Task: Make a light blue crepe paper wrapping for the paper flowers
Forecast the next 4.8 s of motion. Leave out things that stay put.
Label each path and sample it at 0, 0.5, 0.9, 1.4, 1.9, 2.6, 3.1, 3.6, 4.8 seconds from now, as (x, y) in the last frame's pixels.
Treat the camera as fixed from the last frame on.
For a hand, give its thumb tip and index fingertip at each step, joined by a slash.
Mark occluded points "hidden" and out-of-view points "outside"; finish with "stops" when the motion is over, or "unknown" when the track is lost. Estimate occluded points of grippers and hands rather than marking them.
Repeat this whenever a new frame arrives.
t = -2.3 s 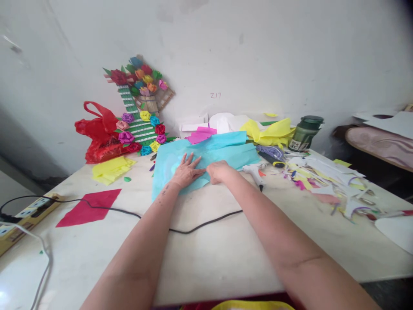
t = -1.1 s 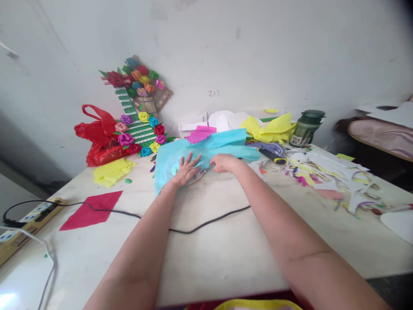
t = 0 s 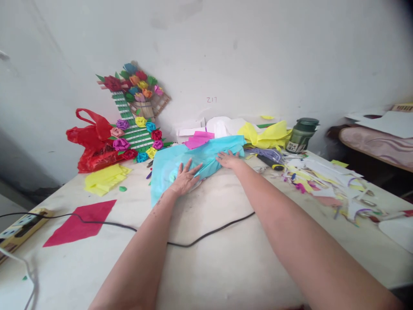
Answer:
right hand: (216, 158)/(217, 154) (218, 156)/(220, 152) (215, 156)/(218, 159) (211, 186)/(209, 185) (208, 188)/(206, 186) (214, 187)/(203, 184) (214, 190)/(198, 185) (204, 194)/(189, 193) (209, 191)/(195, 183)

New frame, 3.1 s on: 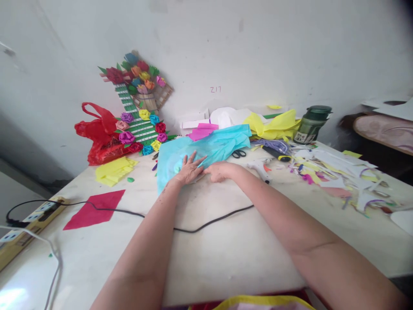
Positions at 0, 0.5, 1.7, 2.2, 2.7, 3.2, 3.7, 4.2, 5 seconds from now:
right hand: (218, 180)/(202, 176) (208, 184)/(194, 184) (213, 181)/(200, 174) (214, 181)/(198, 179) (222, 179)/(205, 175) (222, 180)/(213, 177) (220, 181)/(209, 176) (215, 182)/(209, 178) (214, 183)/(207, 179)

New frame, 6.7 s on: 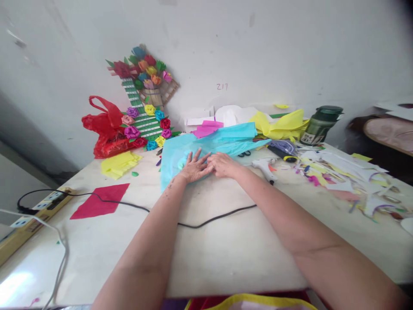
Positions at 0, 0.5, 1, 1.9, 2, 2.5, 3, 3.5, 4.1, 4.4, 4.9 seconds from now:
left hand: (211, 169)/(214, 163) (210, 166)/(213, 163) (208, 162)/(211, 155) (186, 170)/(183, 154) (186, 174)/(180, 157) (187, 175)/(180, 157) (188, 177)/(182, 156) (173, 167)/(167, 158) (165, 169)/(160, 161) (162, 164)/(158, 155) (193, 173)/(200, 168)
right hand: (212, 170)/(210, 169) (212, 168)/(210, 169) (210, 171)/(208, 170) (202, 172)/(202, 172) (202, 174)/(201, 171) (202, 185)/(201, 171) (203, 175)/(201, 170) stops

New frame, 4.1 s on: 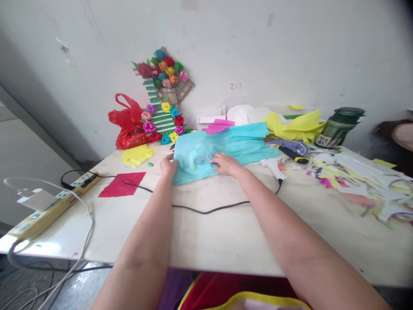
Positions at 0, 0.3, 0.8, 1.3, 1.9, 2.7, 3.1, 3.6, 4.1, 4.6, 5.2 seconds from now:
white hot glue gun: (273, 167) (273, 167) (273, 167) (273, 167) (273, 167) (273, 167) (273, 167) (273, 167) (274, 166) (271, 164) (249, 159)
left hand: (177, 161)/(173, 154) (175, 156)/(172, 148) (203, 166)/(210, 163) (206, 175)/(210, 169) (206, 166)/(206, 167) (204, 162)/(203, 166) stops
right hand: (213, 168)/(210, 165) (214, 168)/(210, 165) (213, 168)/(210, 164) (212, 169)/(210, 165) (215, 162)/(211, 162) (214, 169)/(209, 168) (217, 172)/(208, 167) (225, 169)/(215, 164) (265, 165)/(266, 159) (271, 170)/(273, 163) (258, 166)/(248, 160)

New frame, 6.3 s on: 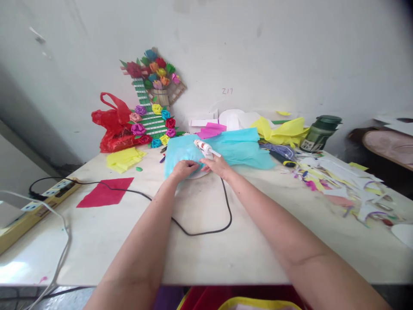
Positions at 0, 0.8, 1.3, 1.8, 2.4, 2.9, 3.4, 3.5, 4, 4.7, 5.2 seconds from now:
white hot glue gun: (206, 151) (205, 155) (204, 158) (204, 159) (204, 158) stops
left hand: (198, 166)/(197, 170) (196, 166)/(199, 170) (188, 167)/(193, 165) (188, 166)/(188, 168) (186, 163)/(183, 167) (176, 157)/(176, 162) (197, 182)/(195, 177) (195, 179)/(194, 177) (193, 170)/(190, 172) (187, 176)/(183, 171) (179, 170)/(175, 170)
right hand: (200, 159)/(200, 155) (199, 164)/(198, 159) (200, 167)/(199, 157) (200, 167)/(198, 157) (200, 167)/(199, 159) (200, 167)/(199, 160) (199, 165)/(199, 161) (199, 165)/(200, 161) (204, 166)/(199, 158) stops

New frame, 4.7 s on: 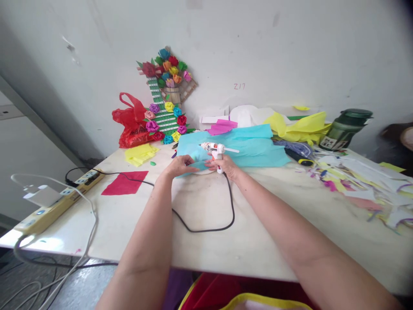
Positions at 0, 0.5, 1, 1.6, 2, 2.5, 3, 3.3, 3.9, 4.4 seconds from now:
white hot glue gun: (216, 152) (216, 152) (216, 152) (218, 153) (218, 153) (214, 160) (209, 163) stops
left hand: (198, 170)/(193, 166) (190, 164)/(186, 165) (194, 169)/(190, 161) (194, 166)/(187, 166) (195, 166)/(187, 168) (192, 163)/(184, 167) stops
right hand: (211, 163)/(207, 154) (212, 164)/(208, 154) (212, 164)/(207, 154) (216, 167)/(209, 158) (214, 162)/(215, 164) (213, 167)/(214, 172) (206, 171)/(212, 174) stops

